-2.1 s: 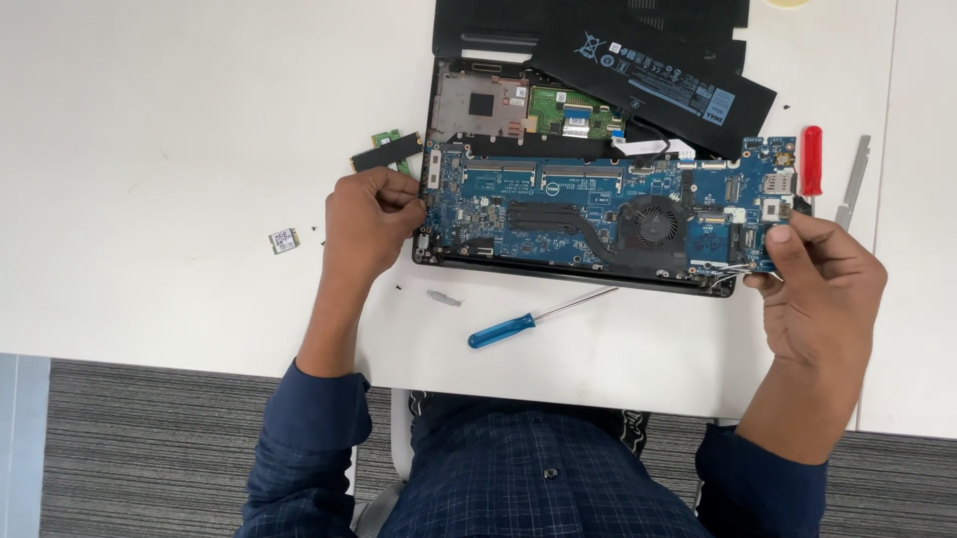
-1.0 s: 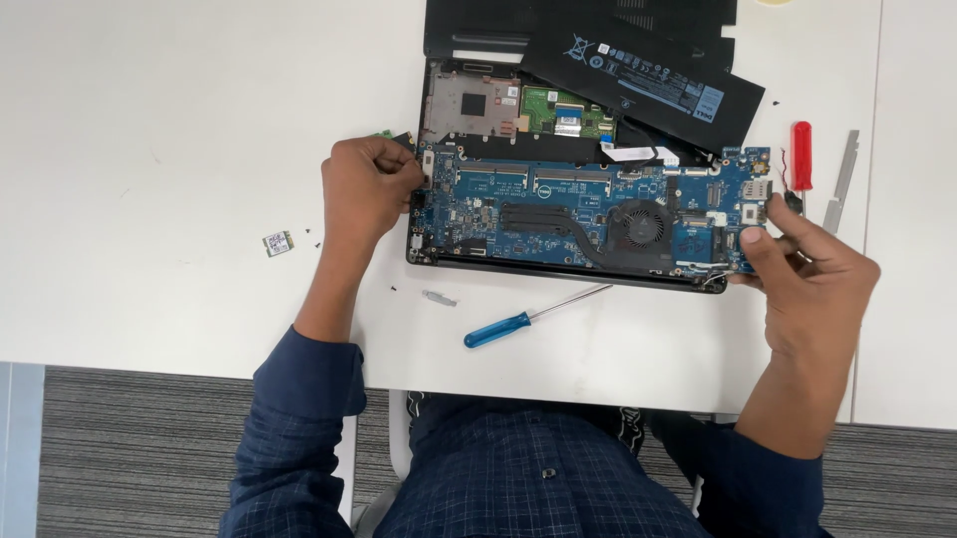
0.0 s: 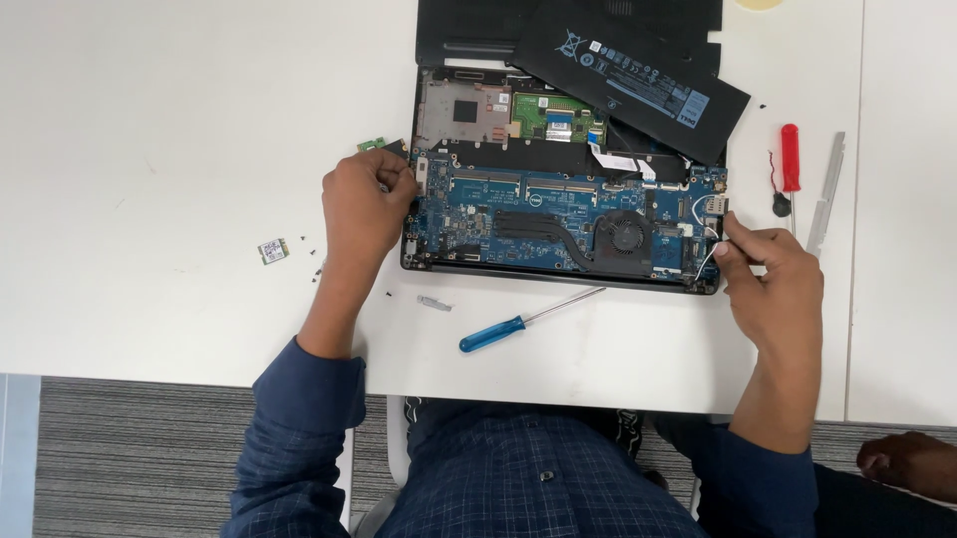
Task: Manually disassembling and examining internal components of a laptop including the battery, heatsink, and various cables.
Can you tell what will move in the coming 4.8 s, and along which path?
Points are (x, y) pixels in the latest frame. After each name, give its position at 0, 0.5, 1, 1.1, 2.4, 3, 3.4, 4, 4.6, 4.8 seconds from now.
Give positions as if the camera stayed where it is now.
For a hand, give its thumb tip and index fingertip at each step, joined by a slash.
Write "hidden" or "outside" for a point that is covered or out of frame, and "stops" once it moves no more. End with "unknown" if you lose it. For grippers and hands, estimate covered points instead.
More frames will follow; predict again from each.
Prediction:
left hand: (407, 177)/(407, 181) (528, 289)/(527, 182) (532, 297)/(532, 177) (532, 297)/(534, 179) (539, 280)/(539, 190) (591, 293)/(628, 210) (588, 287)/(629, 207) (587, 283)/(625, 207) (595, 278)/(628, 196) (597, 277)/(631, 195)
right hand: (720, 243)/(726, 215) (721, 244)/(728, 220) (603, 289)/(653, 177) (598, 288)/(650, 181) (720, 235)/(725, 218) (734, 233)/(728, 216) (723, 220)/(730, 192) (721, 221)/(732, 189) (731, 226)/(744, 191) (727, 227)/(745, 191)

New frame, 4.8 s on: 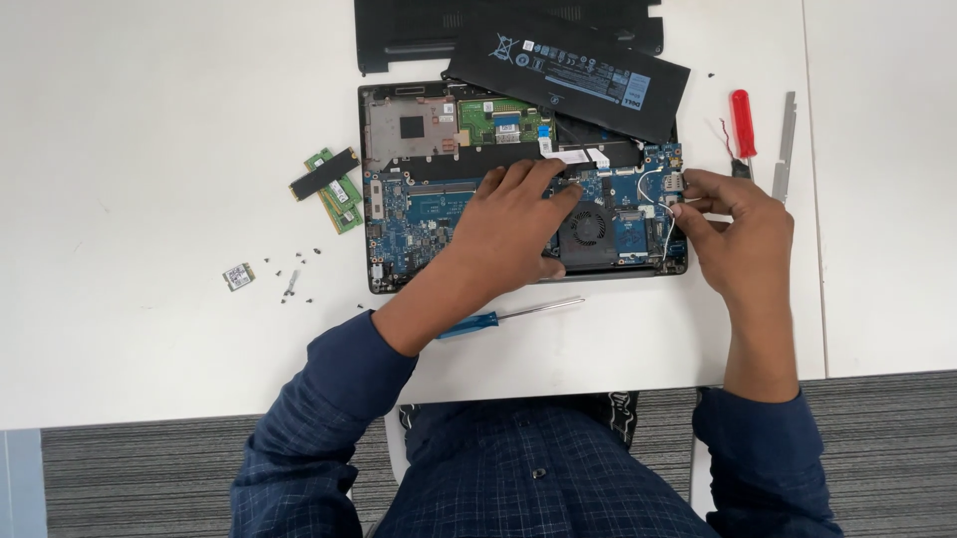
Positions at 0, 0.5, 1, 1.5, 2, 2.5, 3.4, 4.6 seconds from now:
black laptop battery: (568, 70) (568, 70) (568, 70) (568, 70) (558, 85) (545, 79) (538, 57) (546, 83)
left hand: (555, 277)/(575, 192) (551, 273)/(571, 200) (553, 245)/(610, 205) (556, 249)/(613, 207) (561, 258)/(614, 210) (557, 242)/(612, 203) (563, 240)/(609, 201) (569, 251)/(613, 211)
right hand: (675, 211)/(687, 174) (667, 212)/(683, 185) (678, 210)/(684, 189) (676, 178)/(683, 144) (680, 110)/(673, 111) (624, 100)/(677, 6) (576, 111)/outside (679, 205)/(684, 200)

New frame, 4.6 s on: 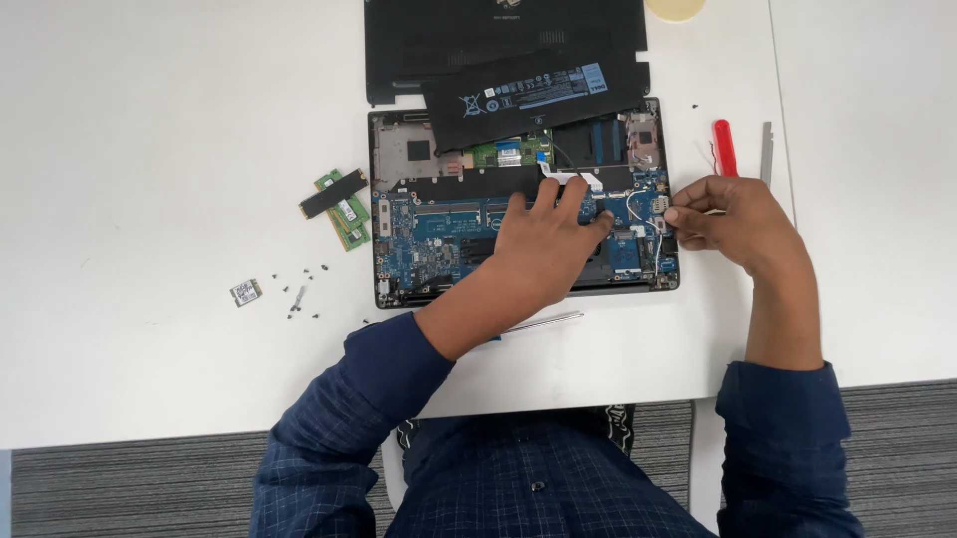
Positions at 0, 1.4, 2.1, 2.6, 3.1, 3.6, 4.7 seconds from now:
left hand: (562, 259)/(604, 221) (584, 280)/(598, 228) (560, 292)/(583, 238) (558, 292)/(585, 216) (557, 299)/(569, 235) (556, 297)/(566, 247) (475, 318)/(447, 263)
right hand: (667, 215)/(672, 211) (668, 205)/(677, 214) (686, 219)/(689, 200) (662, 244)/(651, 218) (711, 249)/(683, 222) (707, 269)/(666, 231) (683, 265)/(660, 240)

